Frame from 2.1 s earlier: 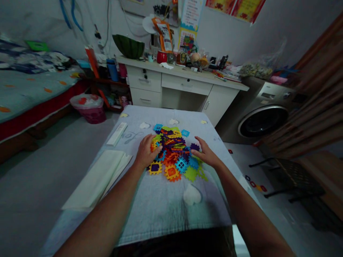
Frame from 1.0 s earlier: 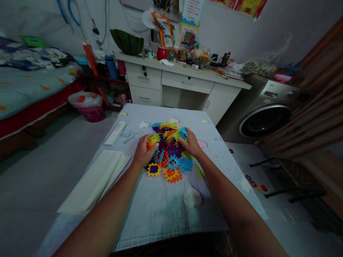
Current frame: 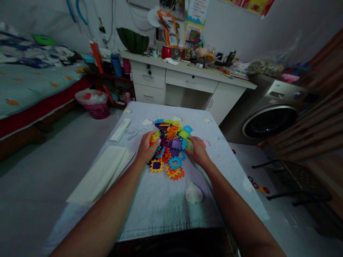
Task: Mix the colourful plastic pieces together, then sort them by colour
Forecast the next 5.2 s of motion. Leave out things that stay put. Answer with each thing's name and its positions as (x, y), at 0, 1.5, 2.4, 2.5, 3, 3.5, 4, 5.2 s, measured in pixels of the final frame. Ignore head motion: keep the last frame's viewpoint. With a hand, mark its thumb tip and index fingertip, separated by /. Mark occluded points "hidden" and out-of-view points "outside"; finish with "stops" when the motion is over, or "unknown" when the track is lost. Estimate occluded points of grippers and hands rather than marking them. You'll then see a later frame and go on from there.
pile of colourful plastic pieces: (170, 148) (166, 137) (167, 144) (168, 143) stops
left hand: (159, 140)/(157, 133) (154, 135)/(153, 131) (153, 133)/(151, 129) (153, 133)/(152, 129) (156, 135)/(153, 130) stops
right hand: (187, 150)/(186, 138) (163, 137)/(161, 134) (156, 126)/(156, 126) (160, 125)/(159, 127) (177, 120)/(175, 120) (175, 126)/(175, 130) (188, 132)/(186, 131) (181, 132)/(181, 131)

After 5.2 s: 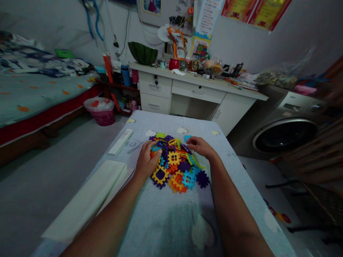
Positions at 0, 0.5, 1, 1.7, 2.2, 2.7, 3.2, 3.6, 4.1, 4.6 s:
purple plastic square piece: (185, 148) (187, 150) (189, 149) (195, 139) (185, 128) (185, 128) (182, 130) stops
right hand: (187, 147)/(186, 146) (191, 142)/(188, 138) (188, 152)/(187, 149) (199, 136)/(198, 133) (189, 127)/(189, 125) (185, 131)/(186, 128) (185, 137)/(185, 138) (183, 146)/(185, 144) (176, 147)/(176, 140) (186, 142)/(183, 137)

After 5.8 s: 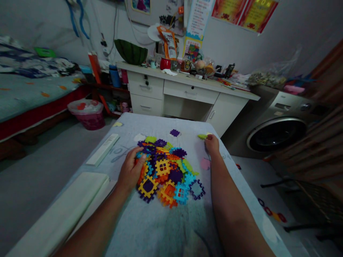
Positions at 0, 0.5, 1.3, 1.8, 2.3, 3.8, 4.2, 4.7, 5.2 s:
purple plastic square piece: (180, 153) (180, 153) (180, 153) (179, 153) (185, 153) (175, 131) stops
lime green plastic piece: (187, 165) (187, 165) (187, 165) (187, 165) (187, 165) (187, 165) (187, 165) (192, 164) (201, 152)
right hand: (206, 139)/(205, 136) (204, 143)/(201, 140) (198, 141)/(197, 136) (181, 155)/(177, 153) (186, 151)/(183, 148) (178, 142)/(175, 138) (182, 157)/(184, 154) (193, 158)/(188, 157) (206, 147)/(203, 148)

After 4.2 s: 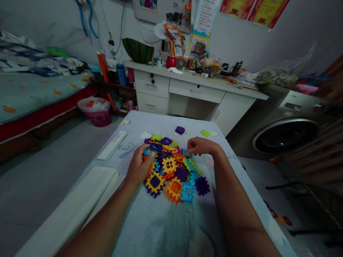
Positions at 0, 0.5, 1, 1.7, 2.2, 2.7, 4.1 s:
lime green plastic piece: (193, 163) (198, 162) (207, 151) (214, 134) (207, 136) stops
yellow plastic square frame: hidden hidden hidden hidden hidden (180, 146) (212, 149)
right hand: (187, 155)/(190, 153) (198, 156)/(193, 156) (212, 146)/(208, 147) (216, 138)/(213, 136) (212, 141)/(208, 138) (179, 148)/(176, 145) (213, 150)/(213, 146)

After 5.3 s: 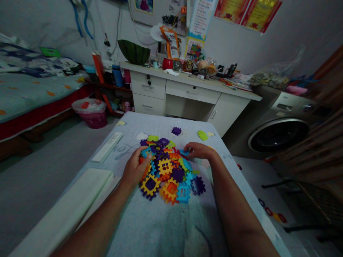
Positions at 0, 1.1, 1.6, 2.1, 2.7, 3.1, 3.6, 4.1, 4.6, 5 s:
yellow plastic square frame: hidden (211, 151) (211, 151) (205, 148) (203, 141) (204, 143) (205, 146) stops
light blue plastic square piece: (184, 153) (216, 163) (215, 162) (214, 163) (214, 163) (214, 163) (214, 163) (216, 162) (213, 160) (211, 159)
right hand: (189, 158)/(185, 154) (220, 159)/(216, 158) (212, 159)/(213, 155) (205, 150)/(207, 146) (200, 141)/(201, 140) (200, 139)/(201, 138) (205, 150)/(205, 144) (212, 162)/(213, 153) (210, 165)/(211, 158) (209, 164)/(210, 155)

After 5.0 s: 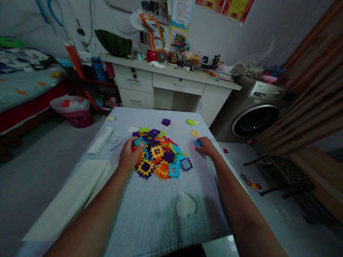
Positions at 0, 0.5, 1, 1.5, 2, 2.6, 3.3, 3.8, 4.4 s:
purple plastic square piece: (186, 163) (186, 164) (185, 146) (173, 121) (168, 121) stops
light blue plastic square piece: (177, 148) (177, 148) (177, 148) (177, 148) (177, 148) (177, 148) (203, 142) (200, 141) (203, 143)
right hand: (196, 148)/(197, 140) (190, 166)/(187, 159) (188, 145)/(190, 143) (176, 124)/(177, 123) (172, 126)/(171, 124) (179, 154)/(174, 145) (206, 146)/(202, 138) (195, 142)/(192, 138) (173, 153)/(172, 144)

